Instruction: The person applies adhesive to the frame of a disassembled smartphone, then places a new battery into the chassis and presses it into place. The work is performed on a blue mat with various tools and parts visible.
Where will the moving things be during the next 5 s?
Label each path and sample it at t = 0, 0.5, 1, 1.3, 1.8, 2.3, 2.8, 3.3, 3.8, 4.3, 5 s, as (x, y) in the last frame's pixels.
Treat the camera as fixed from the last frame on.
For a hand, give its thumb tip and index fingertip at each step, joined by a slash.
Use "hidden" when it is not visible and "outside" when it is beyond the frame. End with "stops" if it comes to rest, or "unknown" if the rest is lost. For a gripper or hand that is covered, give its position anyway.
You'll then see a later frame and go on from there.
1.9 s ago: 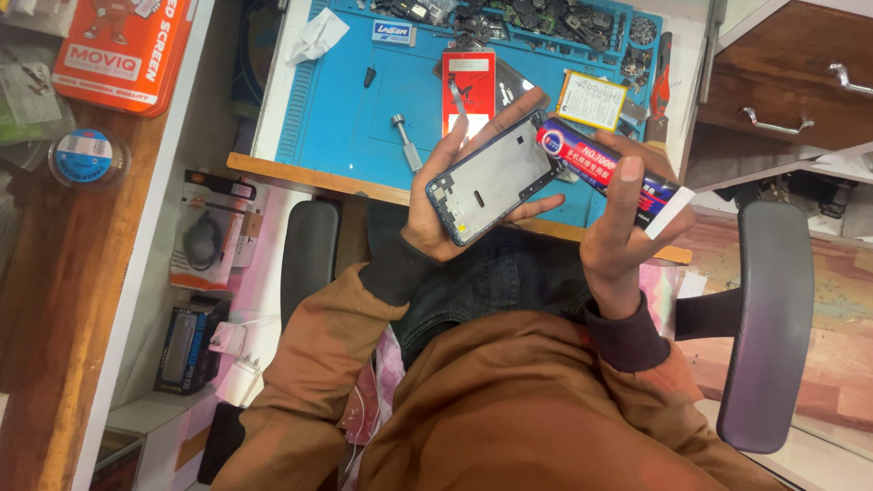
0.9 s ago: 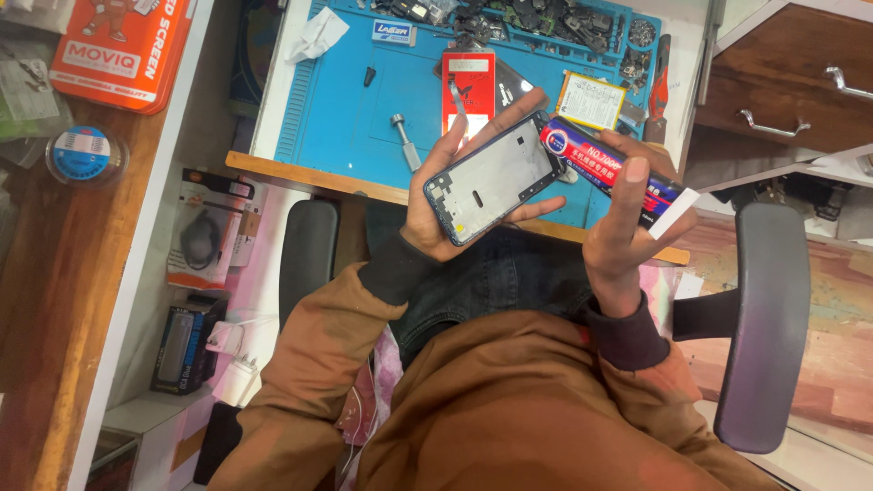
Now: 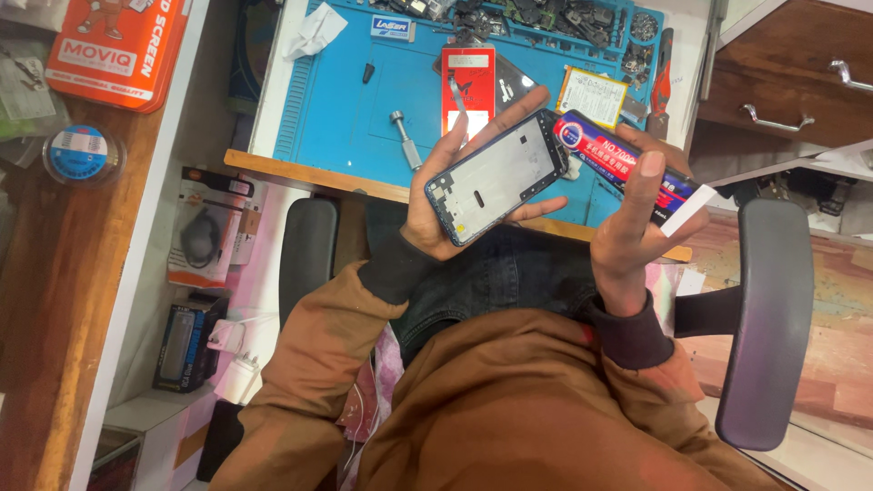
red and blue adhesive tube: (628, 168) (629, 169) (631, 174) (629, 172) (634, 170) (634, 172) (641, 171) (642, 175) (638, 184) (638, 189) (632, 182)
left hand: (453, 111)/(540, 94) (454, 111)/(538, 94) (450, 109)/(539, 92) (452, 110)/(538, 95) (451, 111)/(540, 94) (450, 109)/(538, 93) (450, 110)/(538, 94) (449, 111)/(539, 93) (440, 107)/(534, 88) stops
right hand: (651, 157)/(631, 142) (653, 158)/(633, 140) (653, 163)/(632, 147) (654, 162)/(634, 149) (657, 157)/(641, 146) (659, 162)/(643, 150) (663, 160)/(647, 149) (666, 162)/(663, 158) (657, 167)/(646, 163) (658, 177)/(642, 163) (650, 174)/(638, 150)

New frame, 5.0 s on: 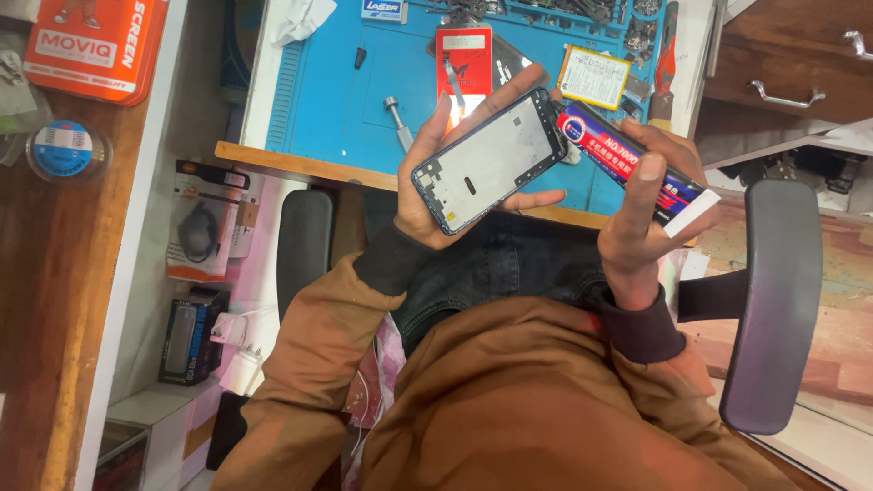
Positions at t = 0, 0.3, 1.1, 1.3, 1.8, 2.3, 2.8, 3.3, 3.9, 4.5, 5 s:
smartphone chassis with blue rim: (487, 161) (485, 155) (483, 156) (484, 157) (484, 156) (484, 156) (482, 155) (485, 159) (483, 156) (484, 143) (478, 134)
red and blue adhesive tube: (632, 166) (667, 185) (644, 187) (640, 191) (642, 194) (641, 194) (638, 194) (637, 188) (642, 196) (663, 119) (498, 132)
left hand: (430, 89)/(531, 78) (422, 85)/(523, 67) (419, 87)/(524, 64) (419, 89)/(524, 67) (418, 90)/(522, 65) (419, 90)/(525, 66) (415, 89)/(522, 62) (423, 91)/(528, 69) (418, 88)/(521, 61) (456, 135)/(455, 30) (495, 155)/(500, 94)
right hand: (650, 157)/(637, 132) (702, 188)/(688, 154) (665, 180)/(648, 152) (657, 183)/(642, 157) (657, 186)/(644, 156) (655, 187)/(643, 156) (655, 187)/(640, 155) (652, 182)/(640, 151) (655, 194)/(642, 164) (712, 145)/(655, 115) (574, 135)/(535, 136)

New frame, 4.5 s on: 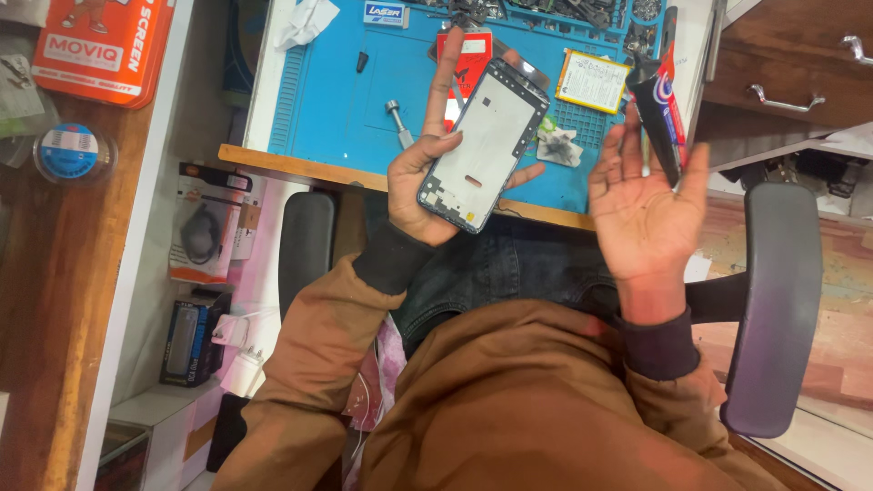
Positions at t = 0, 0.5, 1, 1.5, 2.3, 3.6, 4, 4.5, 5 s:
smartphone chassis with blue rim: (483, 145) (477, 135) (281, 81) (294, 84) (404, 102) (403, 103) (404, 102) (398, 106) (389, 107)
red and blue adhesive tube: (662, 120) (497, 133) (298, 88) (307, 132) (414, 172) (419, 172) (419, 171) stops
small black tube cap: (362, 61) (362, 61) (362, 61) (378, 56) (433, 38) (424, 60) (423, 59) (416, 102) (410, 84)
left hand: (456, 137)/(454, 33) (494, 156)/(499, 96) (276, 93)/(293, 53) (256, 98)/(328, 77) (438, 178)/(444, 149) (443, 179)/(450, 150) (442, 181)/(449, 154) (441, 181)/(445, 150) (441, 167)/(442, 132)
right hand: (711, 145)/(654, 116) (573, 136)/(534, 137) (523, 95)/(522, 83) (357, 75)/(348, 66) (449, 23)/(447, 8) (439, 42)/(439, 28) (439, 47)/(439, 26) (423, 91)/(440, 78) (437, 82)/(433, 65)

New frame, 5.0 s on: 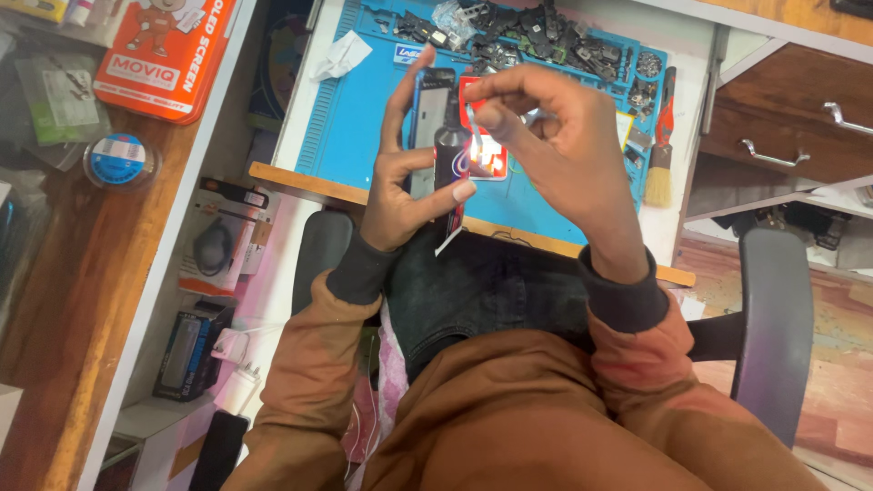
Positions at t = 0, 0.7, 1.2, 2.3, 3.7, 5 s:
smartphone chassis with blue rim: (428, 135) (375, 122) (356, 115) (410, 136) (426, 129) (438, 135)
red and blue adhesive tube: (452, 187) (443, 137) hidden hidden (389, 108) (389, 108)
small black tube cap: (452, 116) (441, 48) hidden hidden hidden (377, 58)
replacement phone screen with red backing: (484, 128) (484, 128) (484, 128) (469, 117) (617, 132) (499, 159)
left hand: (471, 191)/(473, 160) (378, 124)/(409, 98) (307, 115)/(237, 63) (369, 124)/(343, 51) (370, 91)/(400, 44) (426, 120)/(429, 62)
right hand: (479, 116)/(474, 101) (452, 189)/(451, 169) (415, 137)/(403, 118) (459, 158)/(506, 122) (655, 160)/(610, 129) (507, 233)/(555, 134)

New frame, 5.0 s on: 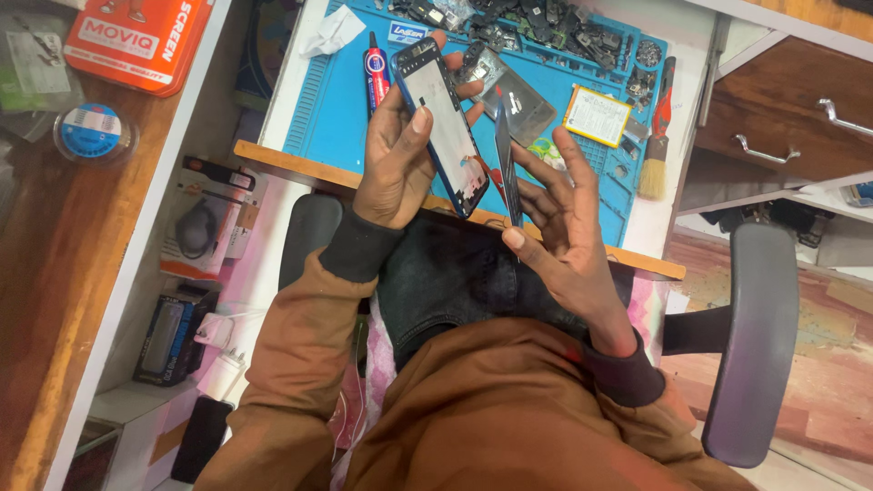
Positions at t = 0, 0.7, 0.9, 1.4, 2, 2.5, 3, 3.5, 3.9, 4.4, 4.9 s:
smartphone chassis with blue rim: (441, 127) (460, 142) (469, 152) (465, 151) (483, 169) (466, 160) (459, 169) (459, 168) (460, 169) (465, 169) (469, 170)
replacement phone screen with red backing: (507, 161) (507, 161) (508, 169) (509, 182) (499, 157) (488, 146) (480, 156) (480, 155) (477, 155) (479, 159) (481, 163)
left hand: (429, 112)/(433, 48) (458, 137)/(454, 56) (475, 149)/(460, 70) (470, 136)/(450, 76) (487, 153)/(471, 102) (477, 155)/(457, 91) (468, 162)/(452, 101) (466, 157)/(453, 101) (467, 158)/(452, 90) (472, 160)/(478, 79) (476, 166)/(480, 76)
right hand: (508, 233)/(562, 132) (508, 224)/(568, 119) (512, 227)/(572, 115) (514, 241)/(566, 120) (501, 204)/(547, 92) (490, 207)/(541, 71) (488, 220)/(519, 82) (491, 224)/(519, 84) (488, 225)/(521, 84) (491, 220)/(528, 89) (493, 225)/(526, 93)

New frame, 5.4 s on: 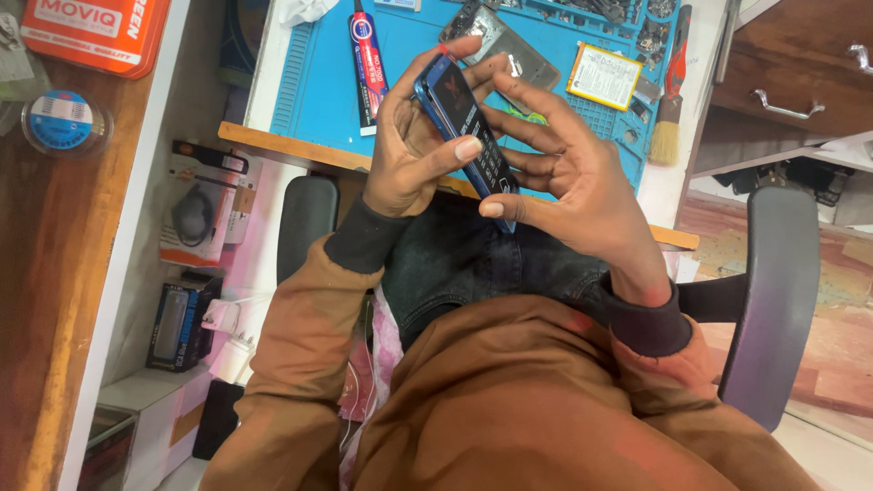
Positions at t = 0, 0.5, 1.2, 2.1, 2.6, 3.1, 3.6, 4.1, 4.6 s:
smartphone chassis with blue rim: (464, 143) (466, 147) (498, 138) (528, 125) (525, 134) (512, 147) (487, 154) (514, 200) (528, 217)
replacement phone screen with red backing: (472, 139) (472, 142) (500, 137) (528, 123) (525, 134) (513, 146) (487, 153) (514, 200) (528, 217)
left hand: (472, 149)/(469, 44) (478, 158)/(469, 54) (486, 143)/(472, 39) (461, 102)/(474, 67) (466, 109)/(471, 82) (479, 120)/(478, 84) (482, 122)/(495, 82) (516, 157)/(537, 103) (530, 176)/(527, 100)
right hand: (486, 208)/(506, 79) (485, 217)/(483, 117) (503, 197)/(496, 125) (523, 175)/(524, 113) (517, 186)/(499, 118) (501, 198)/(501, 114) (476, 211)/(501, 124) (554, 124)/(559, 106) (553, 166)/(559, 162)

